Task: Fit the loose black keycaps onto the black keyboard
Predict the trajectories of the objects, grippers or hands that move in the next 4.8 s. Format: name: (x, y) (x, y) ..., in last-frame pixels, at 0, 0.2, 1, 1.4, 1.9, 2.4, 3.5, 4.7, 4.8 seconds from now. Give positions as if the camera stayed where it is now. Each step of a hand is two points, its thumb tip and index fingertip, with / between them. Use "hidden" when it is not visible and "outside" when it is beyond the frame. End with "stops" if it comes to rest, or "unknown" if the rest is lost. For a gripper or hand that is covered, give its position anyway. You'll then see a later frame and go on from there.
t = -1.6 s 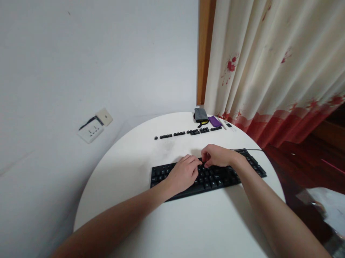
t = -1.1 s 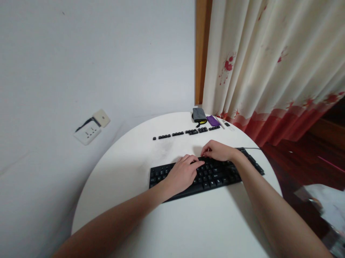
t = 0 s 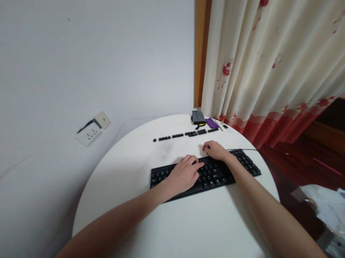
small black keycap: (190, 135) (190, 135) (190, 135) (190, 135) (190, 141) (205, 161) stops
wide black keycap: (195, 135) (195, 135) (195, 135) (194, 134) (194, 141) (209, 144) (211, 160) stops
left hand: (197, 171)/(205, 166) (196, 171)/(205, 167) (189, 140)/(190, 137) (190, 136)/(191, 135) (191, 141)/(192, 141) (207, 162)/(208, 163) stops
right hand: (207, 149)/(204, 151) (207, 148)/(203, 151) (202, 143)/(199, 140) (199, 136)/(194, 134) (197, 141)/(197, 142) (212, 145)/(211, 145) (214, 162)/(212, 161) (213, 161)/(214, 156) (213, 162)/(214, 156)

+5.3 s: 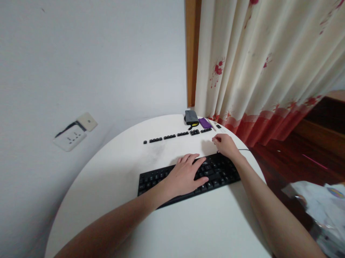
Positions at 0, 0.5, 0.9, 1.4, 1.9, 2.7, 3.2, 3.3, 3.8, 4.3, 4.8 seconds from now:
small black keycap: (192, 134) (192, 134) (192, 134) (193, 133) (194, 133) (193, 139) (203, 161) (204, 162) stops
small black keycap: (195, 133) (195, 133) (195, 133) (195, 133) (195, 133) (198, 137) (200, 138) (200, 138) (208, 149) (206, 160) (206, 162)
left hand: (207, 179)/(207, 160) (200, 195)/(202, 161) (194, 168)/(195, 152) (195, 135)/(197, 134) (194, 134)/(196, 134) (193, 141)/(195, 142) (204, 164)/(205, 162) (205, 165)/(205, 163) (203, 164)/(206, 164) (198, 165)/(207, 165) (198, 165)/(208, 165)
right hand: (213, 139)/(213, 142) (214, 140)/(214, 143) (215, 139)/(213, 141) (215, 139)/(213, 141) (215, 138)/(213, 140) (202, 144)/(198, 138) (202, 140)/(200, 139) (203, 140)/(200, 139) (206, 151)/(206, 152) (209, 161)/(207, 163) (208, 161)/(207, 162)

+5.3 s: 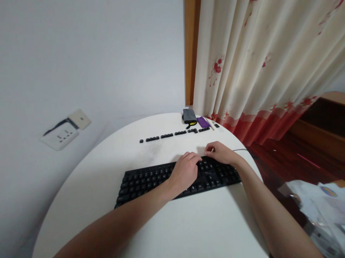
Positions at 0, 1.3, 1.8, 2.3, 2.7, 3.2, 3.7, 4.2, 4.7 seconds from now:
small black keycap: (196, 132) (196, 133) (205, 148) (206, 158) (205, 159) (208, 161) hidden hidden hidden
left hand: (193, 164)/(204, 162) (200, 168)/(207, 165) (200, 168)/(207, 165) (200, 168)/(207, 165) (200, 168)/(207, 166) (204, 168)/(210, 162) (205, 168)/(209, 164) (204, 167)/(207, 164) (198, 143)/(198, 141)
right hand: (205, 153)/(205, 154) (197, 134)/(196, 135) (207, 148)/(206, 147) (211, 162)/(207, 164) (211, 163)/(207, 165) (222, 155)/(218, 154) (225, 156)/(219, 155) (231, 153)/(226, 152) (228, 140)/(224, 138)

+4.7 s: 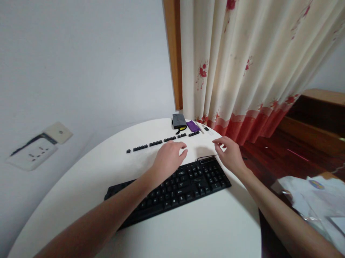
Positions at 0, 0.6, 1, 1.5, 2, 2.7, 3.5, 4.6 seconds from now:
small black keycap: (190, 135) (190, 133) (191, 139) (202, 158) (205, 165) (204, 166) (205, 166) hidden
small black keycap: (192, 134) (193, 133) (194, 137) (207, 149) (208, 161) (207, 163) (208, 164) hidden
left hand: (186, 150)/(186, 149) (192, 135)/(191, 134) (191, 139)/(191, 140) (203, 159)/(202, 159) (206, 167)/(206, 170) (205, 167)/(207, 171) (206, 167)/(206, 170) (196, 155)/(198, 150)
right hand: (216, 145)/(212, 143) (195, 134)/(193, 132) (195, 139)/(194, 139) (207, 150)/(206, 149) (210, 164)/(208, 165) (212, 164)/(208, 166) (210, 165)/(208, 167) (227, 150)/(222, 156)

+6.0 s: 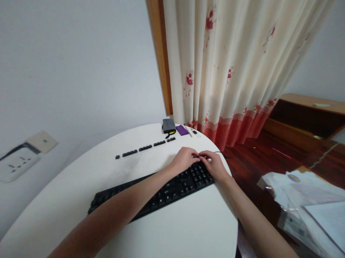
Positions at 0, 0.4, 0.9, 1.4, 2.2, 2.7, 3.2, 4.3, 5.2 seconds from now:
black Esc keycap: (118, 157) (118, 157) (118, 157) (118, 157) (118, 157) (118, 157) (118, 157) (115, 161) (106, 187)
small black keycap: (124, 155) (124, 155) (124, 155) (124, 155) (124, 155) (124, 155) (124, 155) (124, 155) (118, 169)
small black keycap: (196, 156) (198, 159) (199, 162) (199, 163) (198, 163) hidden hidden hidden hidden
left hand: (200, 160)/(201, 157) (198, 162)/(201, 161) (199, 164)/(202, 163) (200, 165)/(201, 165) (199, 166)/(201, 168) (193, 166)/(198, 161) (99, 193)/(106, 185) (115, 162)/(116, 156) (105, 187)/(111, 186)
right hand: (201, 157)/(198, 156) (206, 153)/(203, 153) (203, 157)/(201, 159) (204, 161)/(201, 161) (203, 160)/(202, 166) (208, 158)/(205, 162) (203, 165)/(201, 163) (158, 161)/(157, 156) (113, 172)/(113, 172)

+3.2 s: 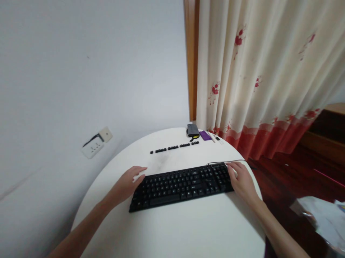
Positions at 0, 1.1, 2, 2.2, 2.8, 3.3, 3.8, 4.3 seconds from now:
black Esc keycap: (151, 152) (151, 154) (148, 172) (149, 176) stops
small black keycap: (157, 151) (157, 151) (153, 160) (156, 170) stops
left hand: (144, 175)/(147, 170) (150, 155)/(151, 150) (147, 172)/(150, 172) (148, 177)/(151, 178) stops
right hand: (228, 167)/(225, 165) (188, 158)/(186, 154) (151, 162)/(151, 162) (154, 170)/(153, 172) (156, 172)/(154, 174) stops

